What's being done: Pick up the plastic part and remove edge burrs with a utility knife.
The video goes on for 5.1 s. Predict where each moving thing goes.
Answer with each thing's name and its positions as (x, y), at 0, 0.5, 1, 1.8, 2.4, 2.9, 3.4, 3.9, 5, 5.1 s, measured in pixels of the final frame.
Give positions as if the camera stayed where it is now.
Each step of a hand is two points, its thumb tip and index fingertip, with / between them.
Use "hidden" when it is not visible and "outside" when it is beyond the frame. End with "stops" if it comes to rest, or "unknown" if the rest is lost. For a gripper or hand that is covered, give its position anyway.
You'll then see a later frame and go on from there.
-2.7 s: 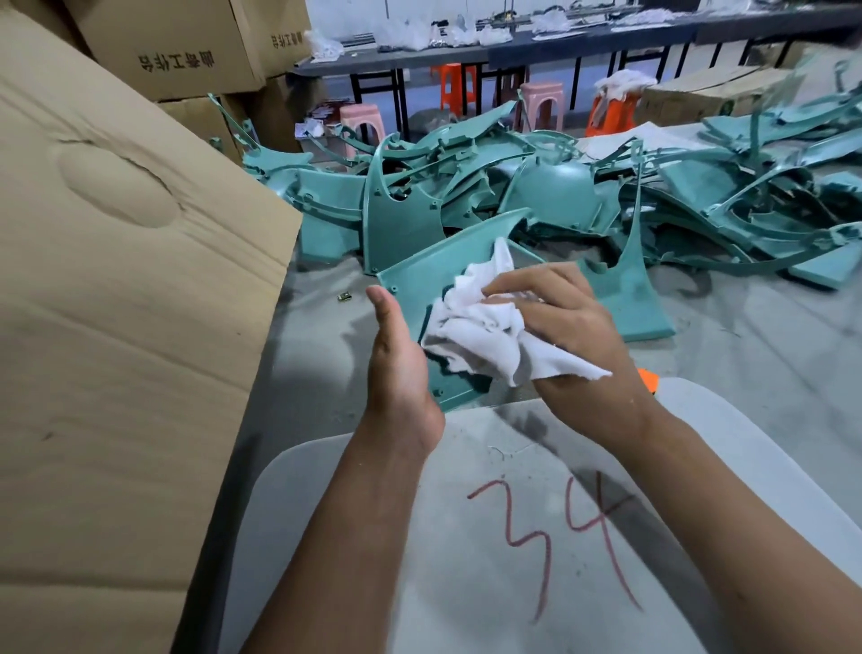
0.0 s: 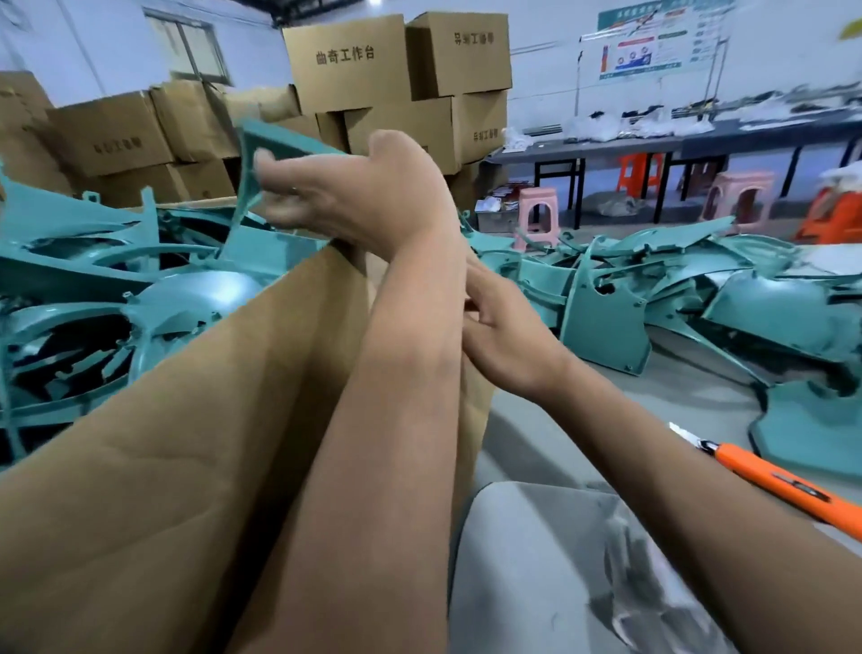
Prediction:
teal plastic part: (603, 324) (603, 324) (600, 320) (591, 316) (561, 337) (698, 431) (663, 417) (654, 407) (674, 419) (680, 419)
orange utility knife: (781, 483) (781, 483) (781, 483) (746, 452) (796, 405) (812, 437) (789, 417) (703, 424) (819, 406) (765, 405)

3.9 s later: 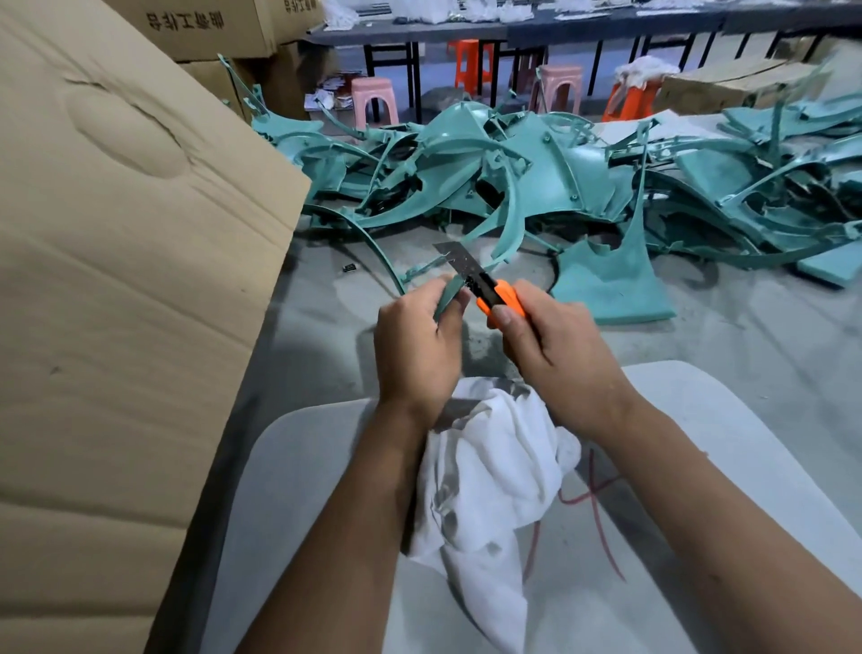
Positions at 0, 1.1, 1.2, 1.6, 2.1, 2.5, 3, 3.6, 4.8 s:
teal plastic part: (454, 291) (472, 300) (478, 298) (456, 311) (402, 325) (402, 326) (406, 317) (445, 315) (437, 288)
orange utility knife: (501, 301) (600, 263) (555, 269) (613, 272) (588, 283) (603, 282) (550, 280) (612, 277) (511, 304)
left hand: (464, 284)/(462, 297) (456, 285)/(473, 275) (461, 284)/(476, 281) (433, 289)/(449, 278) (374, 271)/(381, 287) (368, 270)/(372, 287) (370, 266)/(374, 277) (438, 327)/(438, 314) (450, 291)/(439, 300)
right hand: (497, 302)/(511, 332) (598, 264)/(601, 293) (544, 275)/(553, 300) (616, 270)/(622, 299) (583, 283)/(598, 316) (599, 277)/(613, 310) (546, 280)/(548, 313) (608, 282)/(601, 243) (505, 304)/(490, 289)

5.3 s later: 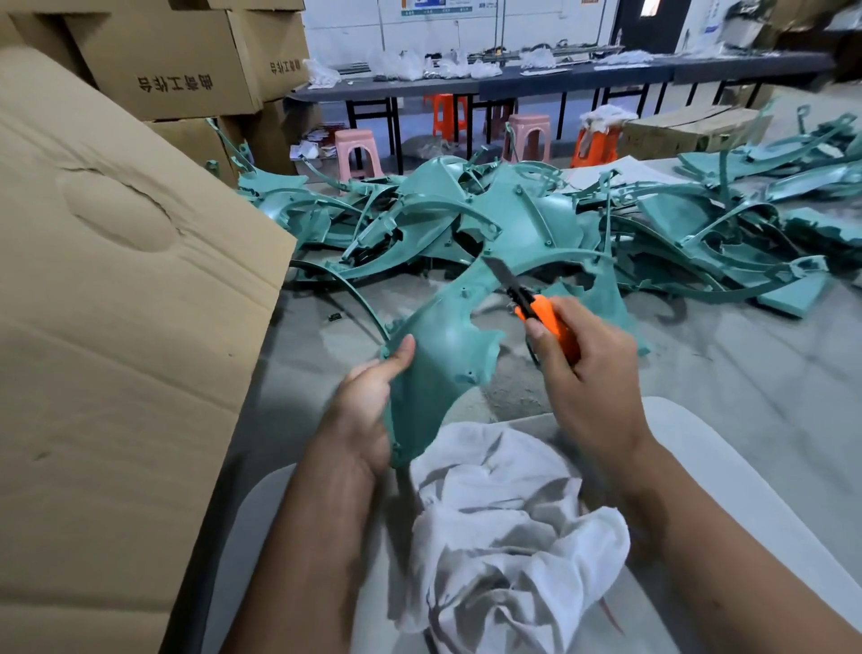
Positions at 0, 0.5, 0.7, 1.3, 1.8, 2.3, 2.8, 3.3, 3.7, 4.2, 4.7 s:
teal plastic part: (442, 361) (446, 370) (437, 372) (451, 374) (465, 375) (459, 369) (415, 360) (456, 347) (465, 351) (464, 355) (447, 344)
orange utility knife: (543, 320) (544, 320) (589, 299) (530, 348) (634, 287) (632, 288) (523, 350) (523, 348) (539, 345) (538, 349) (534, 342)
left hand: (419, 345)/(435, 355) (452, 354)/(491, 362) (447, 372)/(476, 362) unknown
right hand: (536, 318)/(532, 325) (533, 320)/(534, 325) (576, 300)/(572, 307) (517, 352)/(518, 358) (623, 290)/(623, 297) (622, 292)/(622, 302) (503, 346)/(520, 378) (508, 339)/(518, 390) (514, 346)/(533, 397) (518, 338)/(538, 396) (516, 336)/(532, 387)

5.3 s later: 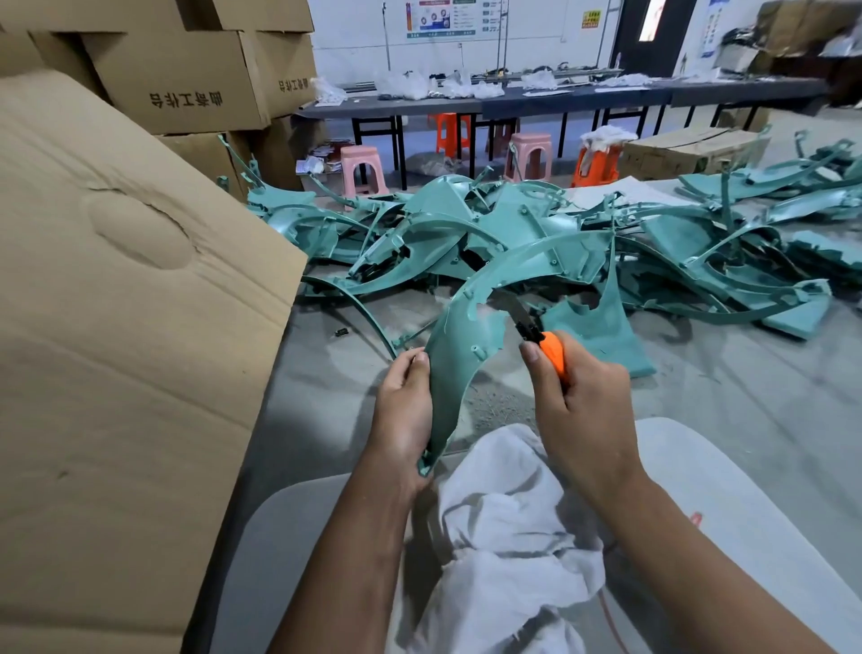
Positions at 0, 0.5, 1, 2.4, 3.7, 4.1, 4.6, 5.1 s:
teal plastic part: (458, 353) (437, 352) (433, 355) (422, 355) (380, 332) (406, 317) (419, 314) (413, 300)
orange utility knife: (550, 353) (534, 369) (523, 371) (497, 425) (491, 425) (516, 388) (527, 369) (562, 353)
left hand: (426, 349)/(443, 342) (402, 356)/(424, 358) (398, 362)/(418, 358) (364, 357)/(383, 360) (316, 340)/(324, 333) (388, 346)/(386, 328) (403, 340)/(398, 319) (397, 334)/(384, 315)
right hand: (533, 337)/(554, 385) (506, 357)/(532, 406) (496, 364)/(526, 401) (471, 420)/(510, 446) (463, 429)/(498, 450) (491, 381)/(524, 414) (505, 358)/(530, 394) (540, 339)/(559, 383)

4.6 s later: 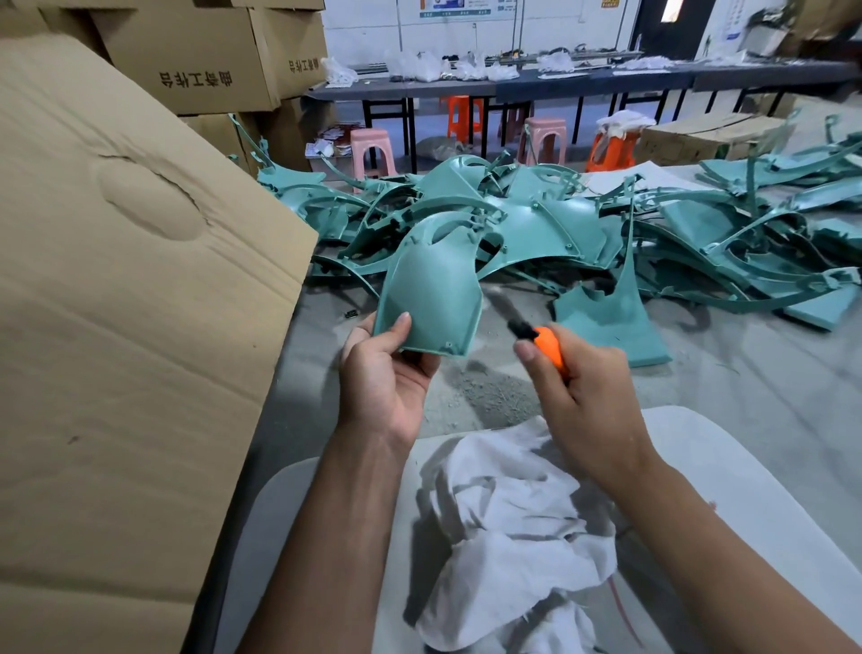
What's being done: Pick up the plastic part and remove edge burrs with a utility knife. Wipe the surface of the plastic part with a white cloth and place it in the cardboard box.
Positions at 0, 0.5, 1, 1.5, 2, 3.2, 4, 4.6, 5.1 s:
teal plastic part: (431, 294) (426, 279) (448, 291) (433, 285) (440, 294) (423, 300) (494, 274) (526, 324) (490, 295)
white cloth: (517, 539) (517, 539) (517, 539) (517, 539) (517, 539) (517, 539) (520, 377) (638, 349) (566, 367)
orange utility knife: (545, 348) (581, 333) (559, 341) (529, 365) (580, 337) (676, 405) stops
left hand: (414, 320)/(409, 300) (408, 313)/(396, 294) (439, 317)/(440, 284) (426, 311)/(421, 291) (429, 325)/(424, 300) (417, 331)/(402, 301) (492, 326)/(472, 307) (521, 368)/(531, 339) (454, 315)/(453, 301)
right hand: (519, 339)/(544, 377) (555, 321)/(574, 367) (537, 331)/(560, 376) (500, 361)/(530, 393) (555, 330)/(580, 372) (515, 504)/(492, 444) (482, 350)/(488, 315) (650, 282)/(643, 332) (539, 332)/(576, 367)

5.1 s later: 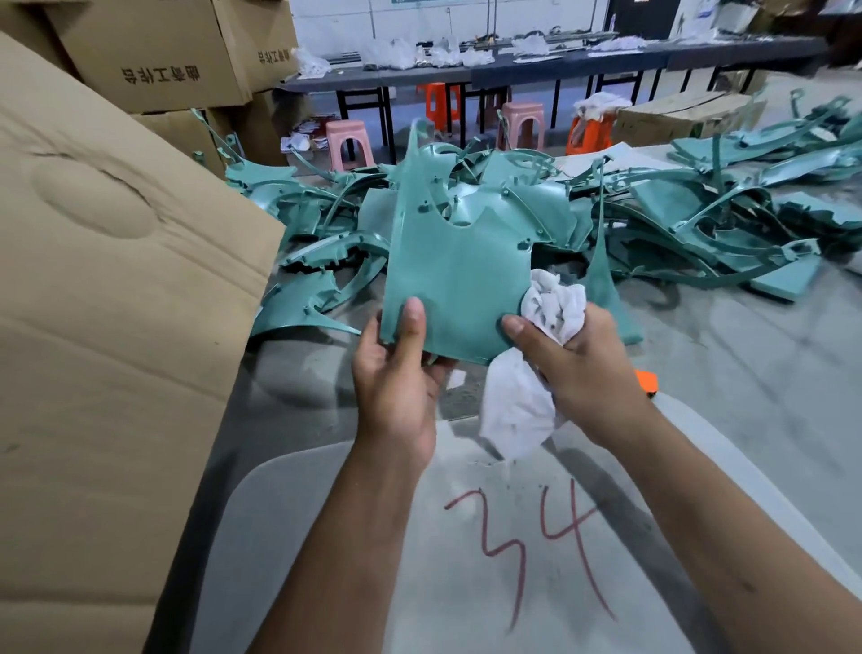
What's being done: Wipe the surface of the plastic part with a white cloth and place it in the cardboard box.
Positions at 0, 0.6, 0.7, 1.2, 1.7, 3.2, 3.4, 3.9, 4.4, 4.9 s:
teal plastic part: (458, 283) (428, 284) (425, 285) (449, 323) (436, 322) (484, 354) (475, 353) (388, 341) (462, 336) (482, 335)
white cloth: (535, 351) (504, 366) (488, 377) (566, 334) (522, 395) (563, 304) (599, 290) (707, 280) (559, 284) (503, 304)
left hand: (422, 305)/(422, 291) (472, 330)/(466, 306) (472, 331)/(472, 309) (453, 372)/(453, 330) (417, 300)/(417, 302) (468, 322)/(476, 326) (457, 324)/(464, 341) (365, 308)/(365, 312) (458, 324)/(430, 317) (462, 319)/(463, 339)
right hand: (507, 318)/(545, 350) (557, 281)/(489, 304) (487, 311)/(462, 339) (604, 266)/(575, 286) (487, 328)/(506, 353) (527, 296)/(537, 321) (579, 276)/(588, 297) (698, 275)/(682, 282) (546, 281)/(536, 319) (482, 323)/(481, 290)

